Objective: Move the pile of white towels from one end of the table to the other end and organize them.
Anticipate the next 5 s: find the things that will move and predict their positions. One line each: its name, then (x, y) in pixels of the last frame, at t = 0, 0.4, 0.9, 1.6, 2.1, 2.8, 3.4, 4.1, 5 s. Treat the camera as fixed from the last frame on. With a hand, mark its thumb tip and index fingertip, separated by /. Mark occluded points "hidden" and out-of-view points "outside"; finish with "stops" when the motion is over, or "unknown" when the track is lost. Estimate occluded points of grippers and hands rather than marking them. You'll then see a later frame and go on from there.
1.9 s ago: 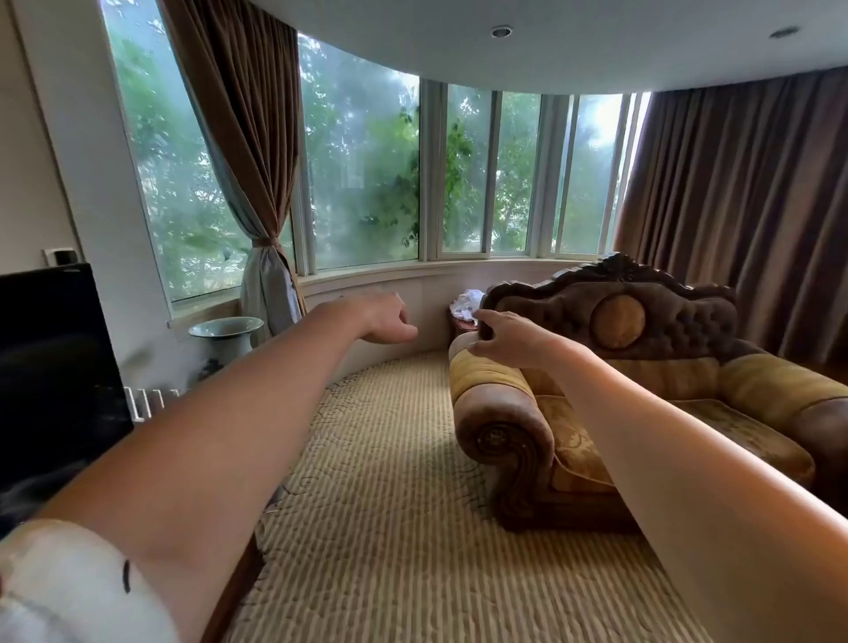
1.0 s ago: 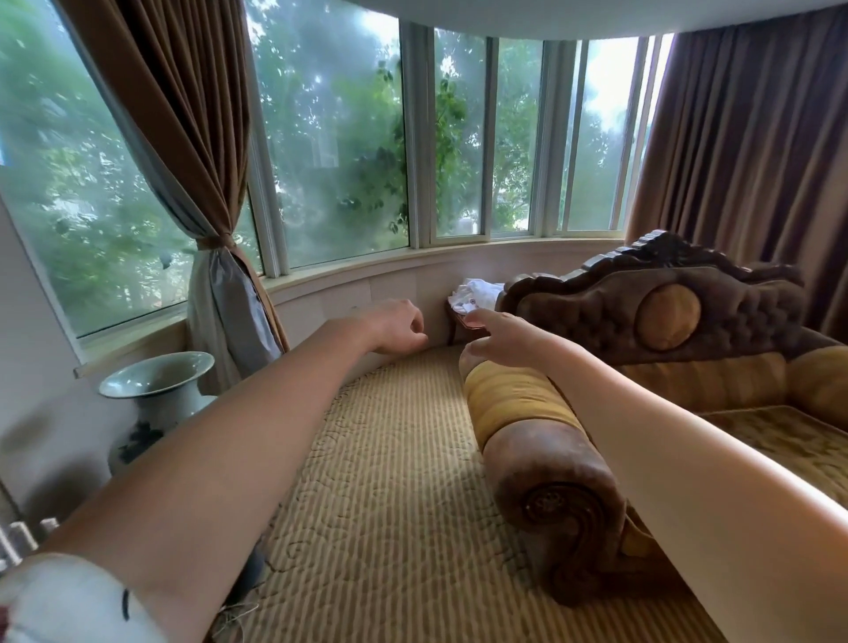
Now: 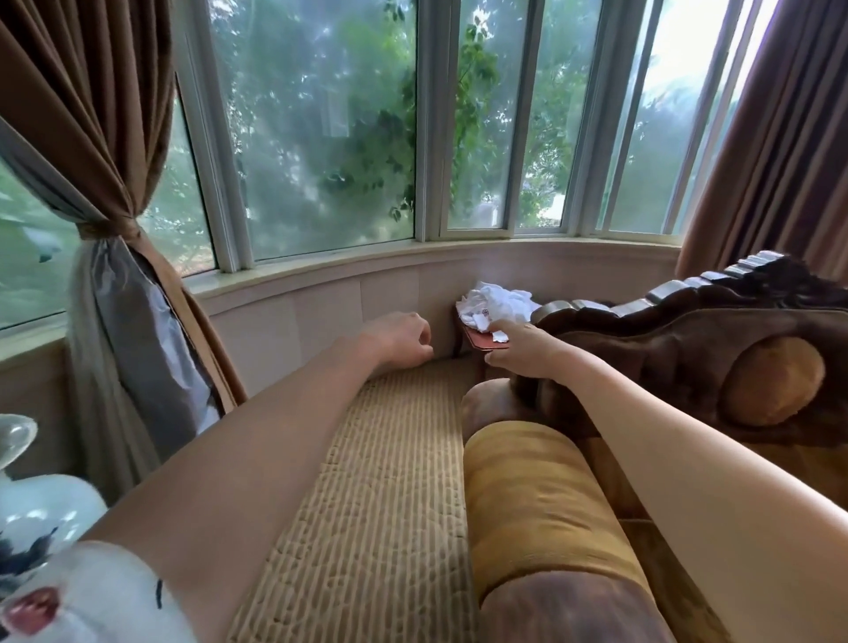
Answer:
left hand: (432, 349)/(427, 344) (392, 298)/(393, 297) (390, 262)/(392, 263) (448, 242)/(447, 244) (503, 244)/(503, 246) (518, 231)/(519, 235) (508, 233)/(507, 236) (510, 261)/(502, 263) (508, 289)/(503, 292)
right hand: (490, 356)/(491, 326) (432, 301)/(436, 291) (418, 254)/(422, 247) (467, 240)/(470, 236) (516, 246)/(521, 242) (531, 234)/(536, 232) (521, 236)/(521, 234) (522, 261)/(521, 261) (508, 299)/(504, 290)

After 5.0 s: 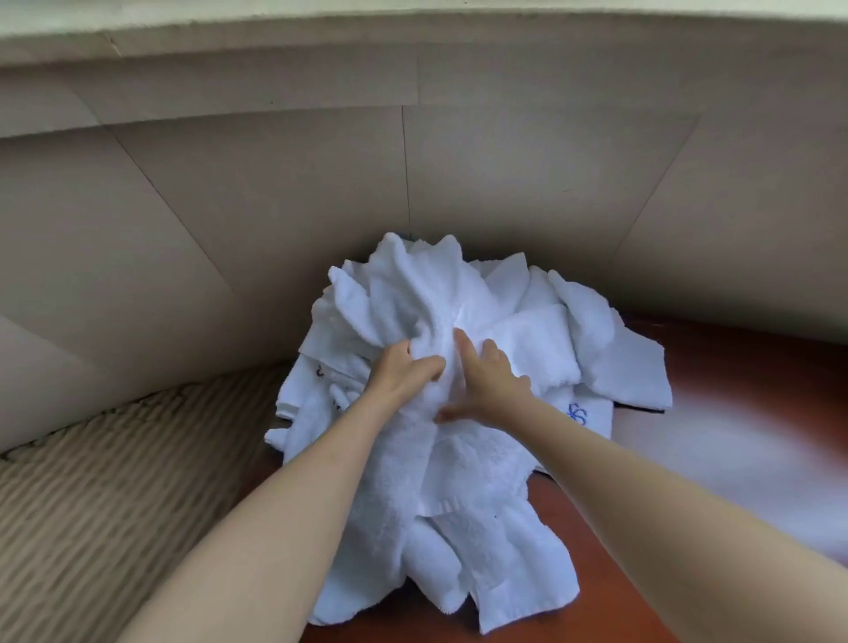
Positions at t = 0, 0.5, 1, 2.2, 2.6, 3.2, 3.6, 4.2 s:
bunch of white towels: (424, 371) (627, 383) outside (758, 487) (758, 487) (758, 487) hidden hidden
bunch of white towels: hidden (434, 348) (434, 348) (434, 348) (422, 363) (579, 335) outside (814, 498)
left hand: (442, 365)/(427, 359) (722, 381)/(730, 366) outside (406, 347)/(348, 308) (413, 352)/(388, 319) (583, 347)/(573, 298) outside outside
right hand: (427, 417)/(448, 334) (678, 402)/(698, 360) outside (415, 351)/(457, 307) (432, 358)/(449, 325) (586, 352)/(629, 333) outside outside

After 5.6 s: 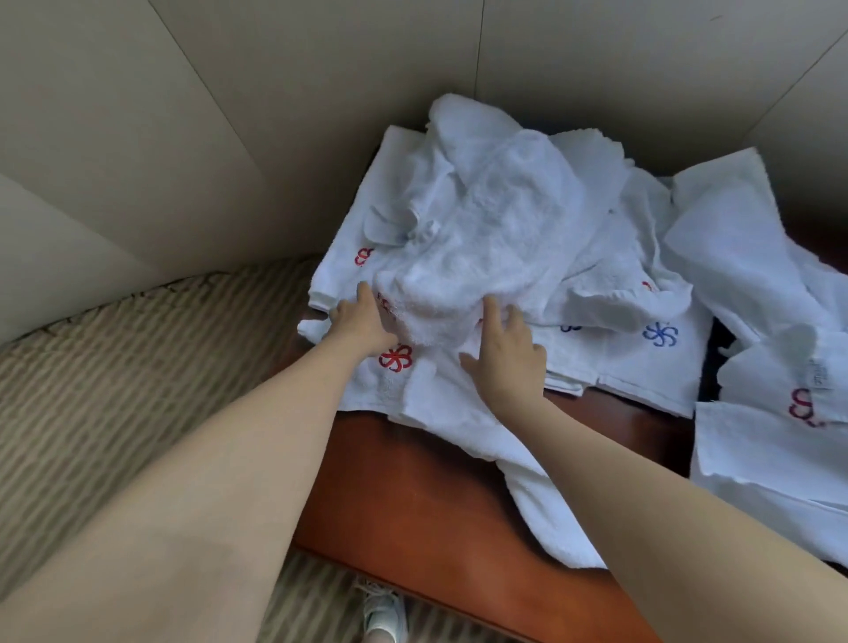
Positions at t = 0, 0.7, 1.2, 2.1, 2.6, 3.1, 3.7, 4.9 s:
bunch of white towels: (470, 245) (468, 259) (619, 217) outside outside stops
bunch of white towels: (716, 239) (716, 239) (716, 239) (716, 239) (716, 239) (716, 239) (666, 245) outside
left hand: (397, 335)/(367, 288) (448, 210)/(451, 241) (728, 237)/(748, 208) outside outside (649, 209)/(628, 178) (613, 219)/(610, 185) outside
right hand: (463, 360)/(485, 299) (509, 278)/(519, 298) (719, 282)/(730, 274) outside outside (700, 236)/(743, 163) (684, 246)/(707, 202) outside

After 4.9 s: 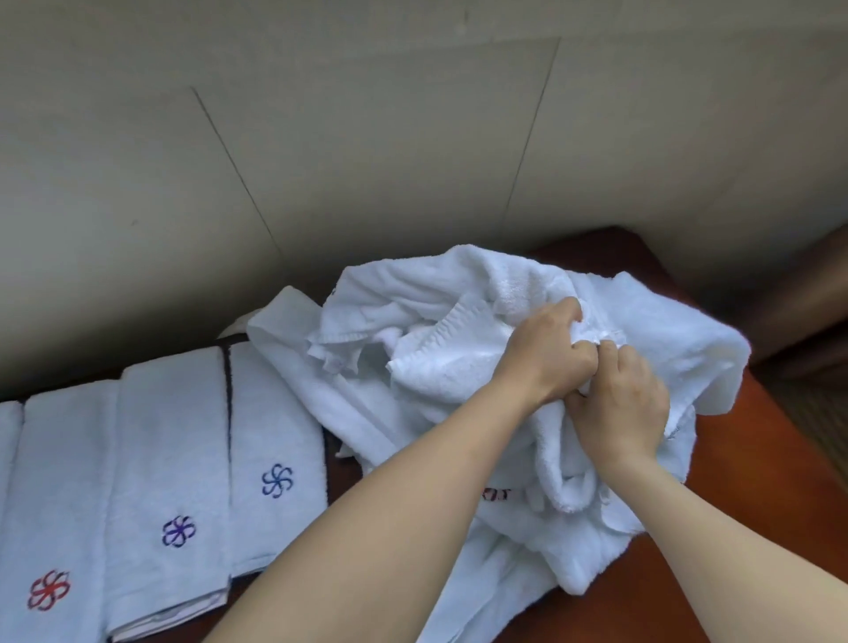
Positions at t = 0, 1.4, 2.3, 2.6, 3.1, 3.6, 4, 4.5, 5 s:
crumpled white towel: (325, 371) (353, 358) (437, 357) (431, 353) stops
folded white towel with blue flower: (276, 451) (276, 451) (293, 434) (267, 439) stops
loose white towel: outside outside outside outside outside outside outside outside (519, 379)
left hand: (589, 343)/(582, 327) (380, 379)/(359, 355) (372, 413)/(370, 378) (312, 419)/(309, 383) (249, 476)/(259, 446) outside/(177, 625) outside outside (459, 402)/(464, 382)
right hand: (569, 372)/(600, 366) (393, 431)/(385, 392) (480, 433)/(470, 412) (344, 431)/(342, 420) (295, 494)/(296, 493) outside outside outside (626, 419)/(592, 397)

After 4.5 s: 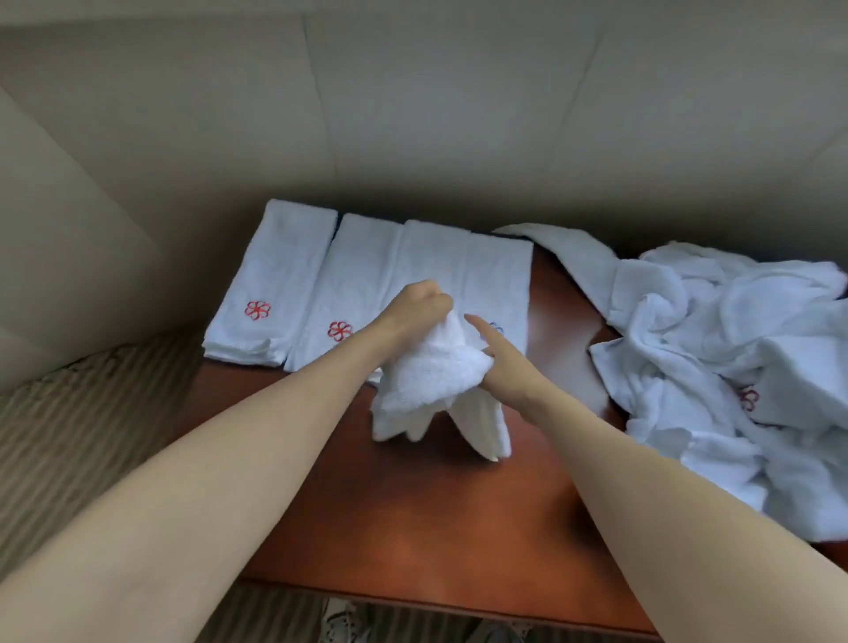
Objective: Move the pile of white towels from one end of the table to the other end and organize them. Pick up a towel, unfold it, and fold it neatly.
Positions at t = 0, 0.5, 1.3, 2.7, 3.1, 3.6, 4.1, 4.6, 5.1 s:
loose white towel: (435, 371) (777, 310) (807, 386) hidden hidden hidden hidden hidden hidden
white towel with red flower: hidden hidden (689, 381) (511, 455) (378, 544) (391, 457) (451, 472) (416, 468) (401, 464)
left hand: (430, 309)/(426, 311) outside (603, 424)/(636, 367) (484, 416)/(503, 413) (305, 454)/(329, 468) (305, 444)/(312, 401) (324, 446)/(309, 425) (277, 438)/(268, 429) (184, 458)/(150, 455)
right hand: (455, 370)/(447, 332) outside (640, 464)/(647, 415) (526, 432)/(518, 439) (345, 521)/(355, 455) (444, 408)/(462, 388) (374, 469)/(373, 445) (322, 461)/(327, 446) (296, 459)/(296, 434)

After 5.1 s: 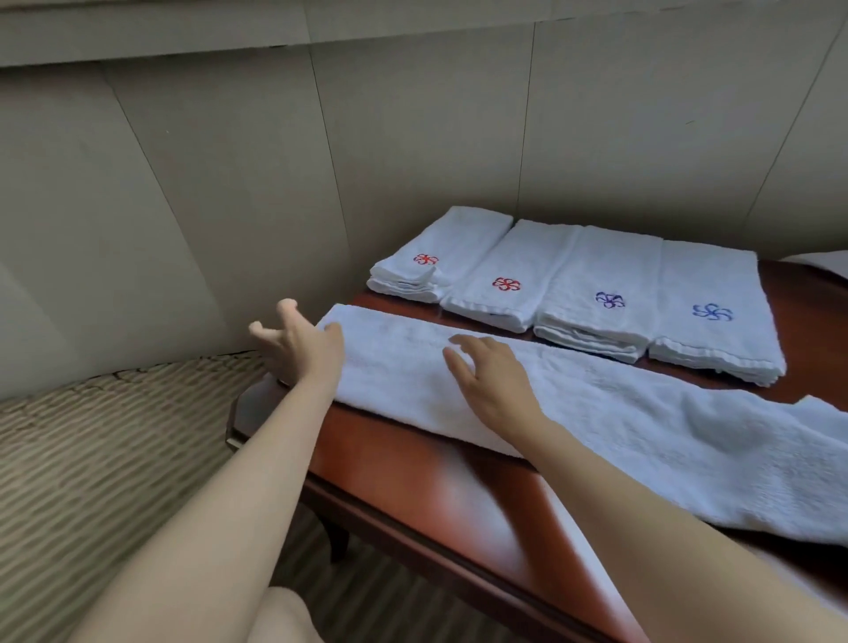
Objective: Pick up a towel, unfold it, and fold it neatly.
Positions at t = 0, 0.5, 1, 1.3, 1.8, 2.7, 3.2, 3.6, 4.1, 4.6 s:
white towel with red flower: (583, 411) (553, 409) (604, 429) (581, 422) (581, 418) (591, 429) (626, 442) (602, 438) (626, 442) (675, 465)
left hand: (328, 323)/(301, 310) (713, 416)/(696, 410) (799, 478)/(763, 408) (780, 482)/(739, 407) (799, 561)/(770, 457) outside/(788, 554) (791, 452)/(804, 445) (746, 435)/(784, 437) outside outside
right hand: (447, 349)/(447, 339) (836, 374)/(815, 354) outside (806, 464)/(834, 449) outside outside outside outside outside outside

